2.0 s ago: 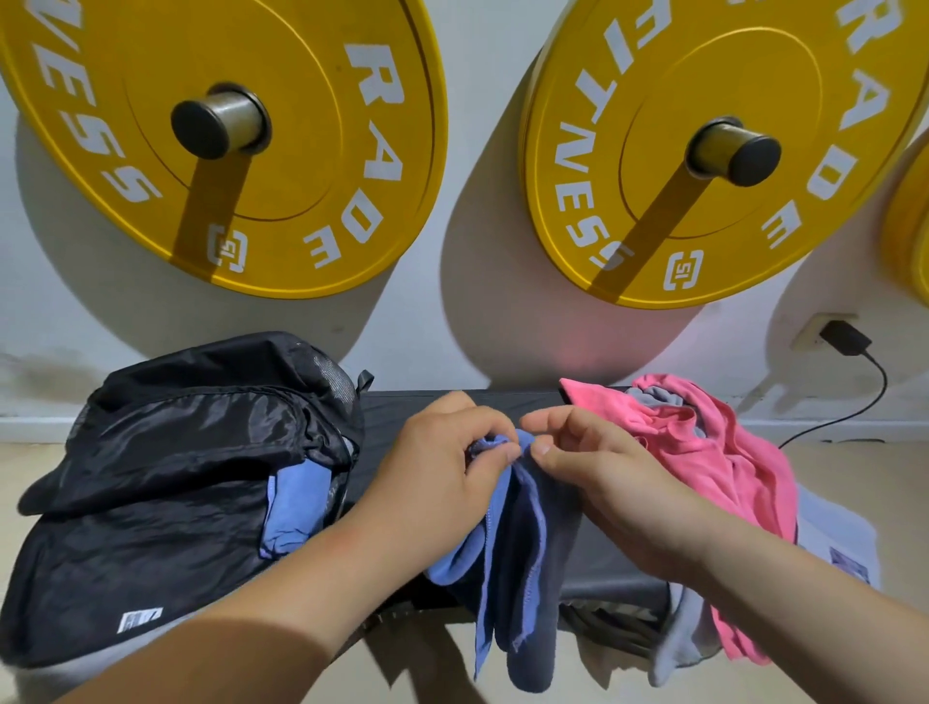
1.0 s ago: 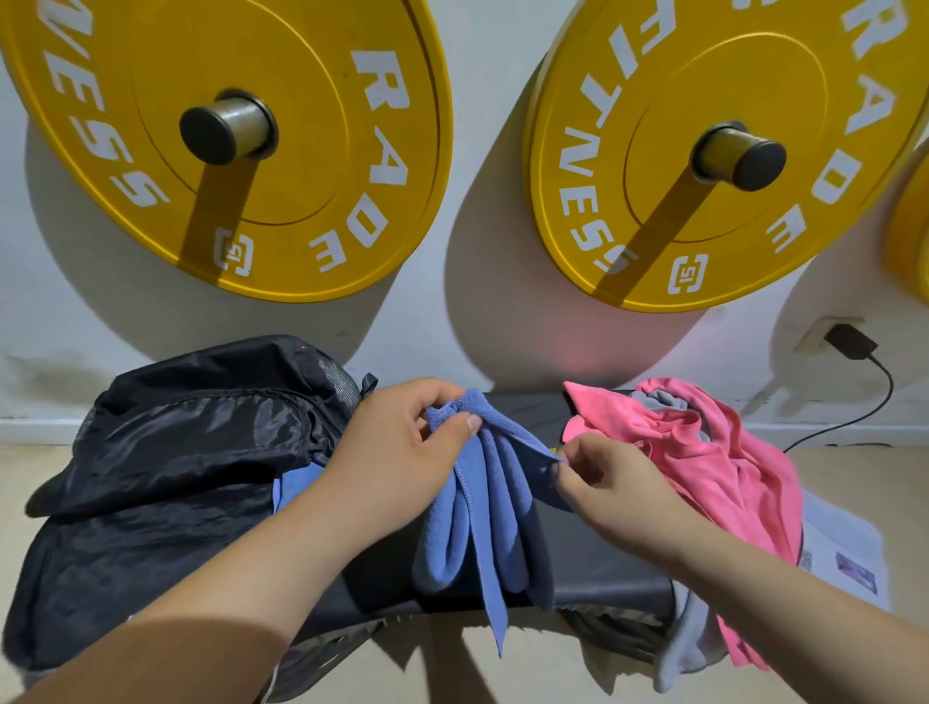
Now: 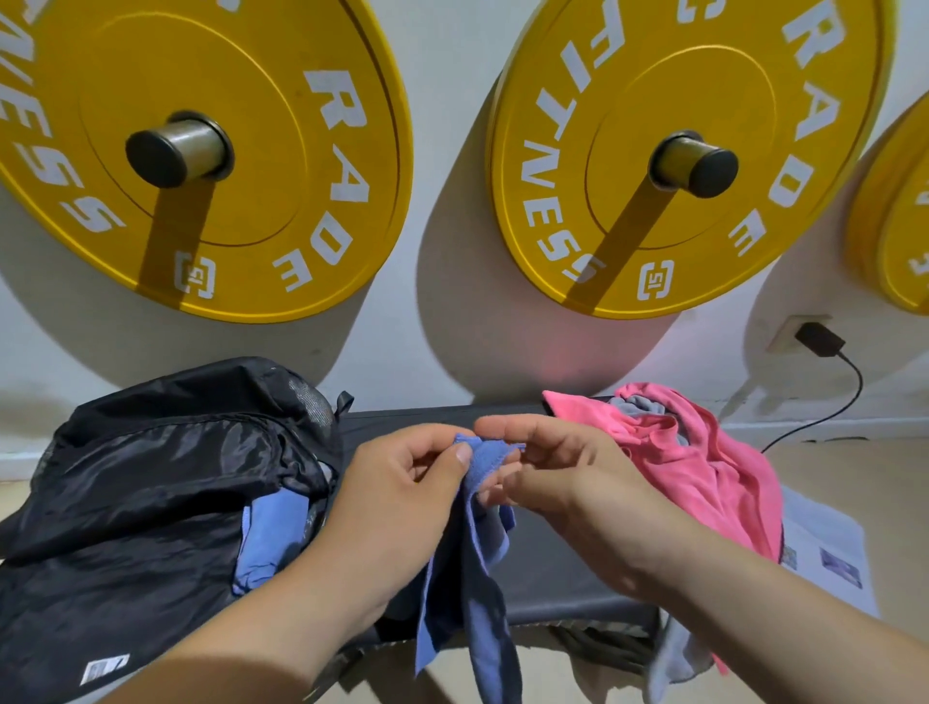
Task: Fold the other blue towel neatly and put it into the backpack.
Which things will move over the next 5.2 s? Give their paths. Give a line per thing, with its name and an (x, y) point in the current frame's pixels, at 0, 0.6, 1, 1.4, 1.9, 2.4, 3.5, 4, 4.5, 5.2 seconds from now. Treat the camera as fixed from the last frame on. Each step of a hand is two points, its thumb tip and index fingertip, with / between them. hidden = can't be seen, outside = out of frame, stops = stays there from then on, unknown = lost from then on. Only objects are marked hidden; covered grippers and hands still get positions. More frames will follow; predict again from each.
blue towel: (472, 559) (475, 563) (477, 564) (475, 569) (431, 548) (454, 519) (423, 504) (456, 471) (480, 397) (477, 558)
left hand: (461, 449)/(489, 445) (473, 454)/(503, 455) (474, 465)/(508, 452) (483, 475)/(503, 470) (376, 369)/(396, 374) (330, 384)/(347, 390) (278, 369)/(291, 367) (310, 376)/(322, 380) (314, 347)/(331, 344) (334, 598)/(338, 601)
right hand: (495, 495)/(477, 439) (493, 460)/(496, 464) (494, 467)/(499, 458) (496, 458)/(495, 452) (499, 507)/(502, 510) (568, 473)/(555, 483) (584, 457)/(615, 473) (631, 411)/(630, 408) (644, 354)/(635, 332) (635, 622)/(636, 627)

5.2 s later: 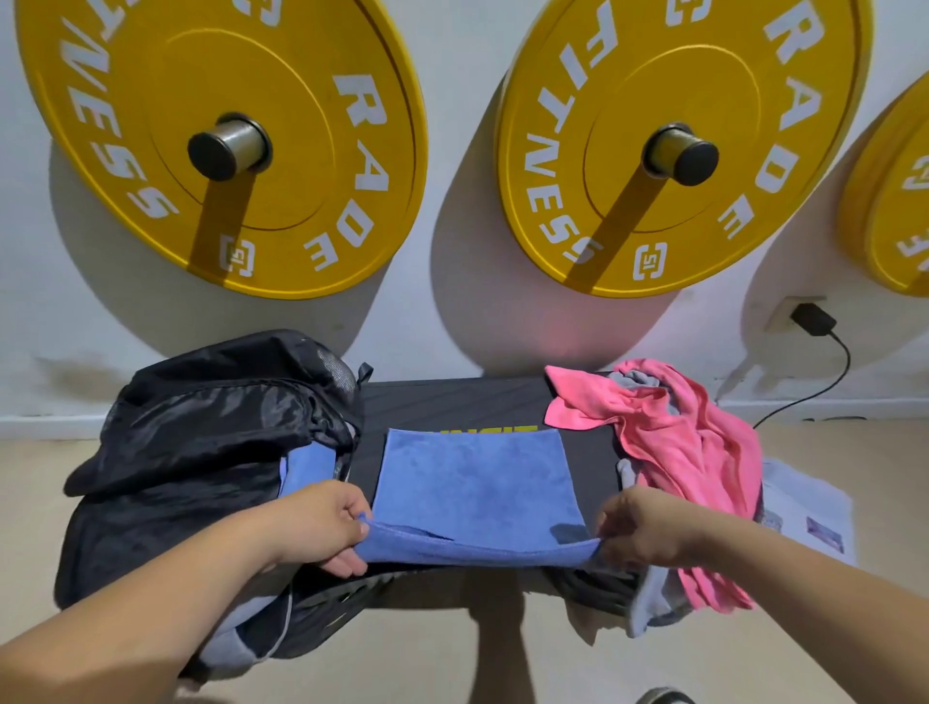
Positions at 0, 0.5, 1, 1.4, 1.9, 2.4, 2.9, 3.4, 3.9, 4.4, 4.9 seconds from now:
blue towel: (479, 496) (473, 493) (471, 493) (475, 492) (472, 466) (497, 450) (469, 458) (465, 468) (462, 455) stops
left hand: (360, 524)/(363, 528) (369, 445)/(376, 449) (389, 468)/(390, 436) (392, 472)/(388, 460) (394, 409)/(399, 404) (464, 429)/(447, 414) (432, 483)/(429, 467) (444, 556)/(441, 534) (431, 517)/(427, 521) (415, 505)/(417, 508) (421, 529)/(432, 529)
right hand: (611, 551)/(611, 554) (575, 452)/(582, 461) (547, 450)/(552, 437) (546, 454)/(550, 448) (559, 470)/(561, 470) (556, 483)/(569, 492) (515, 513)/(534, 524) (481, 566)/(490, 542) (484, 529)/(484, 522) (493, 500)/(504, 504) (498, 523)/(506, 517)

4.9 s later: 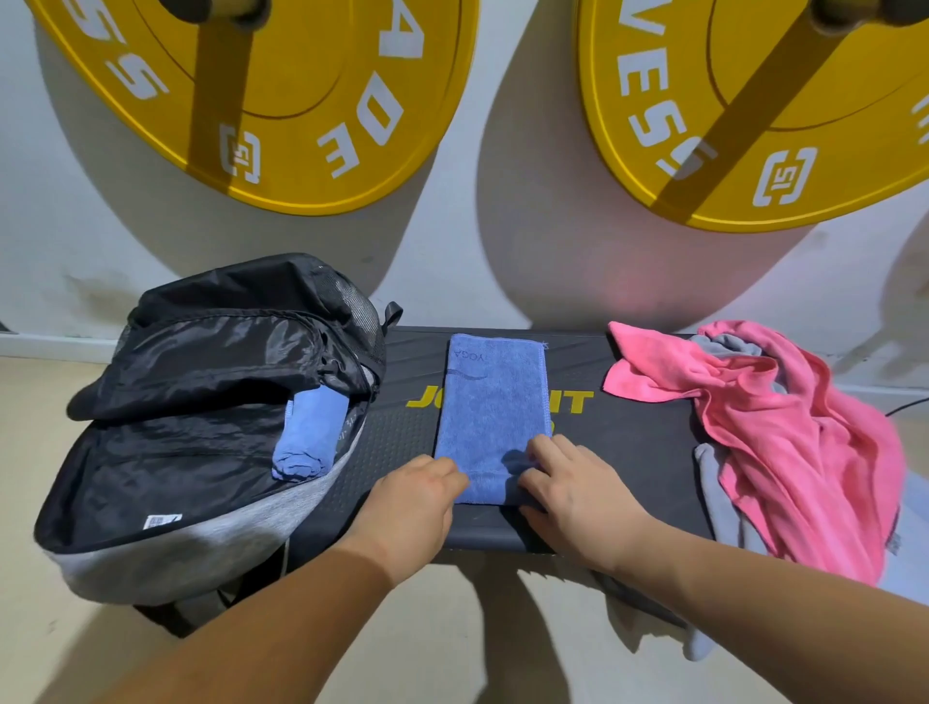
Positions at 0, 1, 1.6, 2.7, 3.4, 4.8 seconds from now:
blue towel: (495, 421) (494, 429) (493, 439) (492, 448) (489, 437) (488, 426)
left hand: (440, 502)/(452, 504) (427, 506)/(447, 505) (440, 476)/(452, 464) (461, 467)/(464, 461) (460, 493)/(470, 464) (474, 441)/(453, 456)
right hand: (535, 506)/(546, 500) (546, 496)/(545, 491) (532, 466)/(539, 468) (531, 479)/(536, 460) (520, 435)/(541, 441) (486, 420)/(503, 427)

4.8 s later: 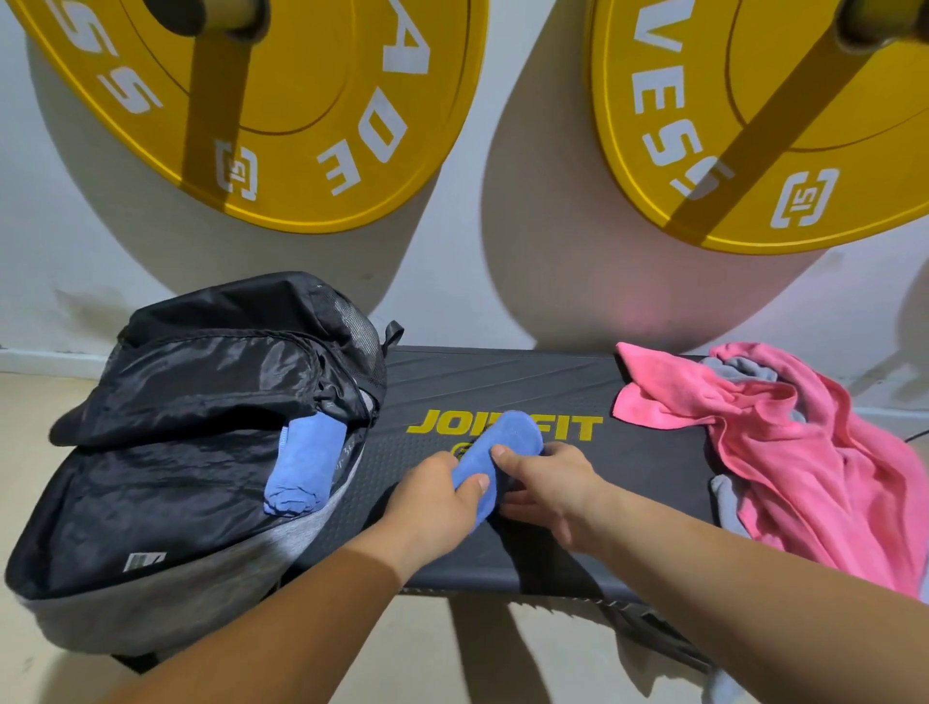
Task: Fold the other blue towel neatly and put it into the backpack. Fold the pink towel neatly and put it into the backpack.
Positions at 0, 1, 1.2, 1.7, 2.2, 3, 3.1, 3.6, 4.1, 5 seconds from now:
blue towel: (493, 457) (326, 396) (208, 440) (219, 495) (259, 450) (244, 451) stops
pink towel: (769, 450) (769, 450) (769, 450) (769, 450) (769, 450) (769, 450) (766, 440) (769, 474) (708, 501) (558, 512)
left hand: (479, 474)/(456, 490) (303, 415)/(294, 430) (192, 460)/(171, 483) (202, 513)/(149, 524) (251, 439)/(225, 475) (634, 453)/(628, 441) (649, 488)/(642, 465) (619, 499)/(621, 472) (600, 406)/(601, 329) (397, 465)/(382, 466)
right hand: (492, 452)/(509, 458) (310, 387)/(329, 406) (284, 394)/(300, 409) (291, 390)/(303, 385) (292, 407)/(291, 390) (680, 443)/(685, 433) (744, 441)/(746, 435) (768, 421)/(776, 452) (625, 362)/(640, 373) (705, 333)/(751, 368)

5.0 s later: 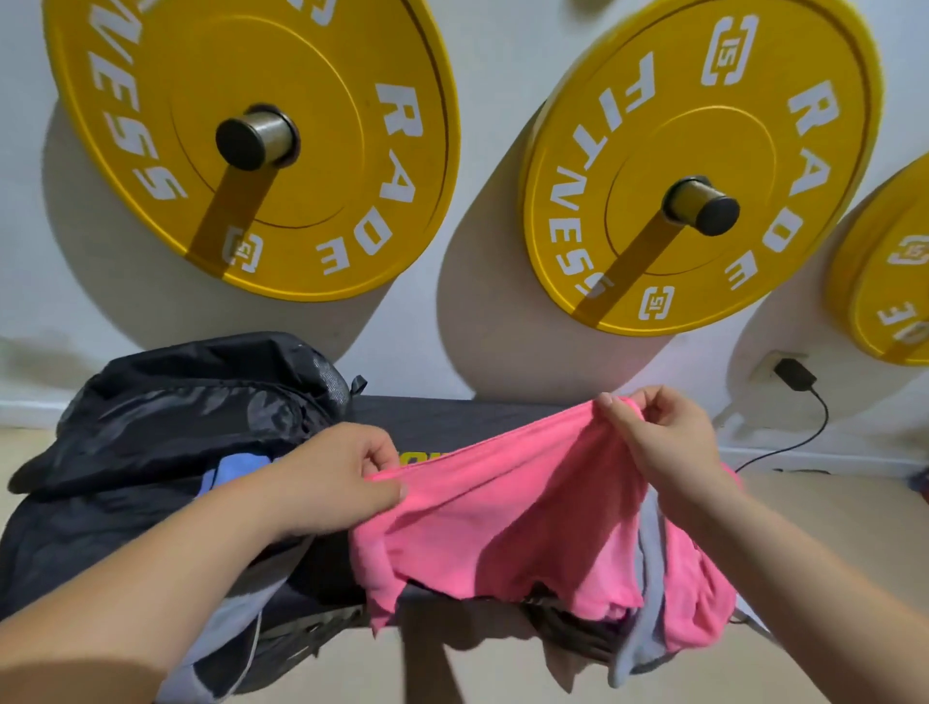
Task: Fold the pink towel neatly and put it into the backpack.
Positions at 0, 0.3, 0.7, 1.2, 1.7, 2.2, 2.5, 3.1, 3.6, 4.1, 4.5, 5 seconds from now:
pink towel: (508, 515) (478, 505) (477, 527) (469, 523) (440, 480) (462, 542) (468, 552) (462, 550) (453, 533) (437, 498) (456, 477) (458, 457)
left hand: (400, 485)/(389, 486) (390, 433)/(387, 446) (476, 450)/(496, 437) (420, 410)/(439, 409) (389, 413)/(382, 408) (482, 436)/(488, 442) (501, 445)/(513, 441) (499, 449)/(513, 445) (477, 420)/(483, 426) (398, 374)/(403, 378) (380, 392)/(384, 396) (378, 383)/(384, 383)
right hand: (595, 395)/(621, 417) (622, 400)/(640, 426) (511, 442)/(517, 447) (512, 455)/(545, 461) (532, 438)/(553, 465) (505, 436)/(506, 461) (507, 445)/(507, 465) (510, 451)/(497, 458) (493, 475)/(489, 453) (547, 490)/(557, 489) (606, 409)/(606, 430) (613, 400)/(611, 423)

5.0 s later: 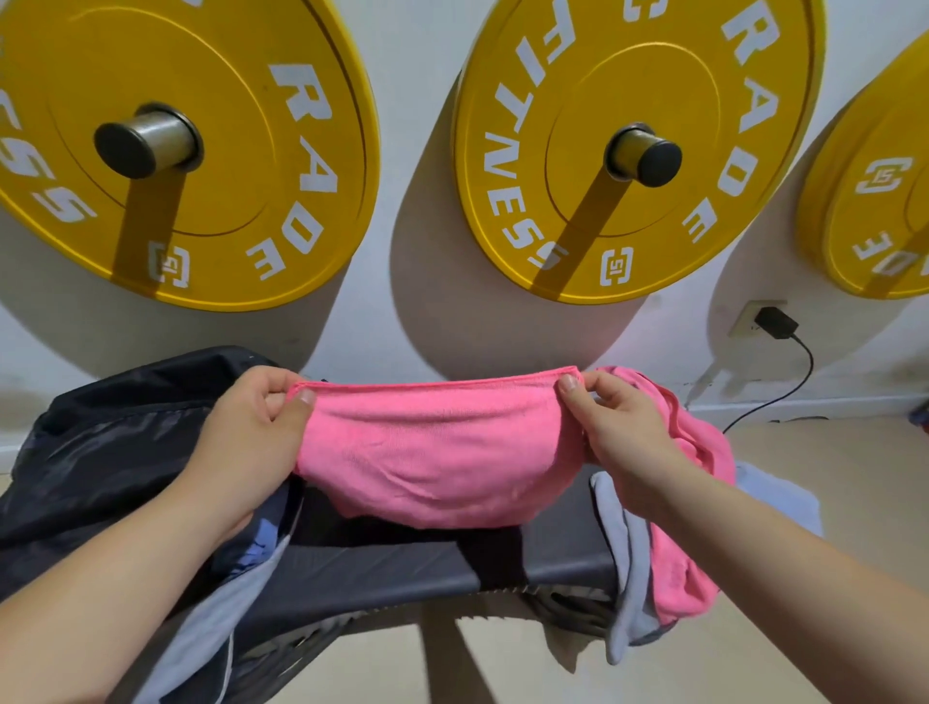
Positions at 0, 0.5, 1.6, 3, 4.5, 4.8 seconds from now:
pink towel: (438, 450) (432, 426) (434, 527) (445, 507) (434, 466) (430, 465)
left hand: (308, 388)/(315, 387) (298, 368)/(314, 359) (309, 539)/(319, 547) (362, 466)/(358, 465) (405, 540)/(396, 543) (401, 548)/(393, 544)
right hand: (562, 376)/(561, 401) (554, 336)/(547, 340) (544, 522)/(547, 524) (519, 481)/(523, 486) (442, 526)/(467, 515) (433, 544)/(451, 532)

